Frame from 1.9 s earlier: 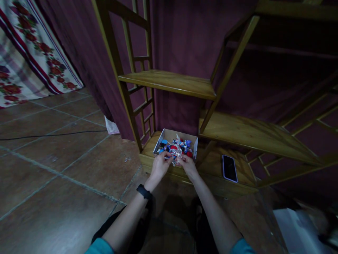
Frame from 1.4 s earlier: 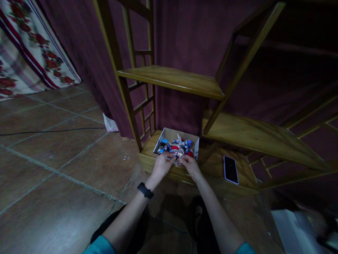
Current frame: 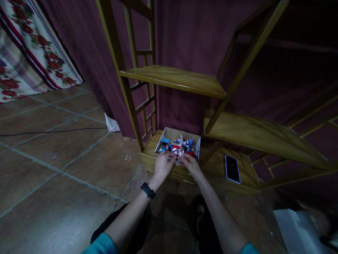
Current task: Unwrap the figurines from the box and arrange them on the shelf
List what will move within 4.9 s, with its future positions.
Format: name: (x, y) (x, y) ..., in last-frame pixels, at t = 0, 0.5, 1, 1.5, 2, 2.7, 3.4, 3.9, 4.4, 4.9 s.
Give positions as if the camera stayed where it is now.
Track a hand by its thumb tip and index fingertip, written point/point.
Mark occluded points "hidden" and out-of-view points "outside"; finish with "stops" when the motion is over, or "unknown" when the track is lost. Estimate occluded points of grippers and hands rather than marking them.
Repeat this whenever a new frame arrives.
small silver figurine: (178, 152) (179, 152) (181, 157) (184, 173) (187, 182) (192, 182) (195, 178) (194, 178) (191, 175) (190, 176)
left hand: (175, 157)/(174, 157) (174, 157)/(173, 157) (176, 163)/(175, 161) (179, 185)/(179, 181) (181, 196)/(182, 192) (180, 196)/(184, 192) (183, 192)/(187, 190) (182, 189)/(187, 187) (183, 178)/(182, 174) (186, 181)/(185, 178)
right hand: (181, 157)/(179, 156) (181, 158)/(178, 156) (182, 161)/(180, 159) (187, 182)/(184, 176) (189, 191)/(187, 184) (191, 187)/(192, 182) (194, 185)/(195, 180) (194, 184)/(195, 178) (192, 184)/(192, 178) (192, 182)/(192, 177)

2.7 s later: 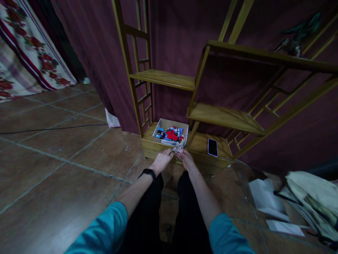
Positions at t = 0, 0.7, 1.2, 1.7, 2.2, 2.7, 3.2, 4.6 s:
left hand: (170, 157)/(173, 156) (173, 155)/(175, 155) (172, 153)/(175, 153) (173, 149)/(172, 147) (175, 148)/(174, 149) (173, 150)/(172, 150) stops

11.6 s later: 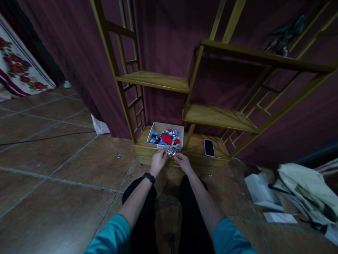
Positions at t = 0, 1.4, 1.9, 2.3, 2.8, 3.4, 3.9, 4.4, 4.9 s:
small silver figurine: (171, 150) (177, 153) (176, 153) (175, 152) (174, 150) (175, 151) (174, 151) (171, 149) (172, 149)
left hand: (166, 154)/(168, 150) (172, 158)/(175, 154) (171, 158)/(173, 153) (170, 155)/(171, 151) (168, 154)/(168, 151) (170, 153)/(171, 152) (170, 153)/(170, 155) (167, 151)/(168, 153) (169, 151)/(169, 152)

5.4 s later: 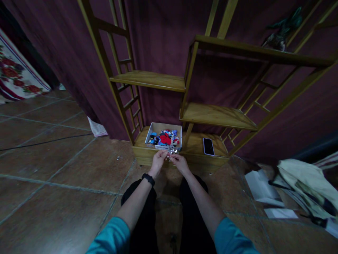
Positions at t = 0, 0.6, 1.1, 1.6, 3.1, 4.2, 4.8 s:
left hand: (169, 153)/(169, 153) (171, 153)/(171, 152) (172, 156)/(172, 152) (173, 157)/(171, 157) (173, 158)/(171, 158) (169, 155)/(170, 151) (167, 153)/(167, 154)

